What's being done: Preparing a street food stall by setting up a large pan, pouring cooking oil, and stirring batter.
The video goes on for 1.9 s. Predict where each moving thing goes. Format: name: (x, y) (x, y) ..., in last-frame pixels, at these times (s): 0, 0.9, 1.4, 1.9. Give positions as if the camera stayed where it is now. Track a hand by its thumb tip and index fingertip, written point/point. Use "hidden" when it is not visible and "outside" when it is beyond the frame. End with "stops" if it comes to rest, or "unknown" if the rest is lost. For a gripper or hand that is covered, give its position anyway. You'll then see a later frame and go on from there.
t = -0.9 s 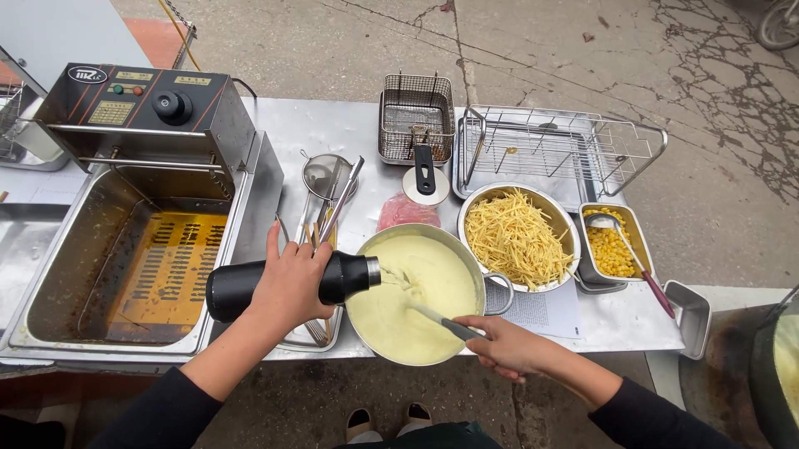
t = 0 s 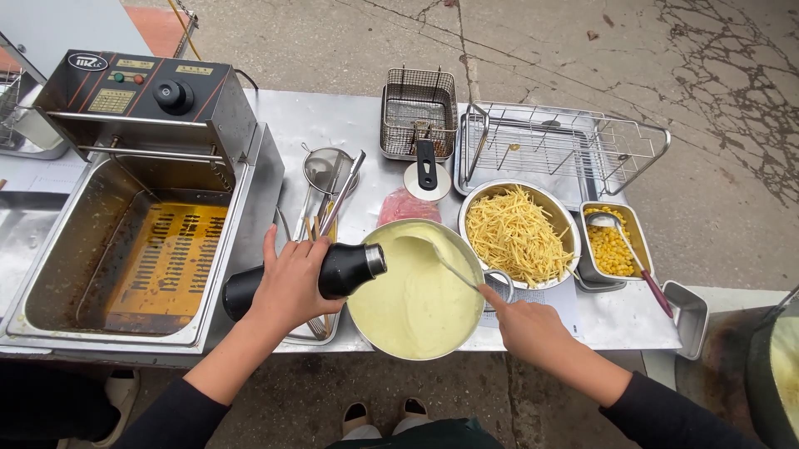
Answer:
metal ladle with grey handle: (472, 286) (474, 284) (456, 331) (469, 298)
right hand: (503, 315)/(487, 289) (508, 315)/(489, 291) (473, 341)/(452, 331) (515, 350)/(494, 308)

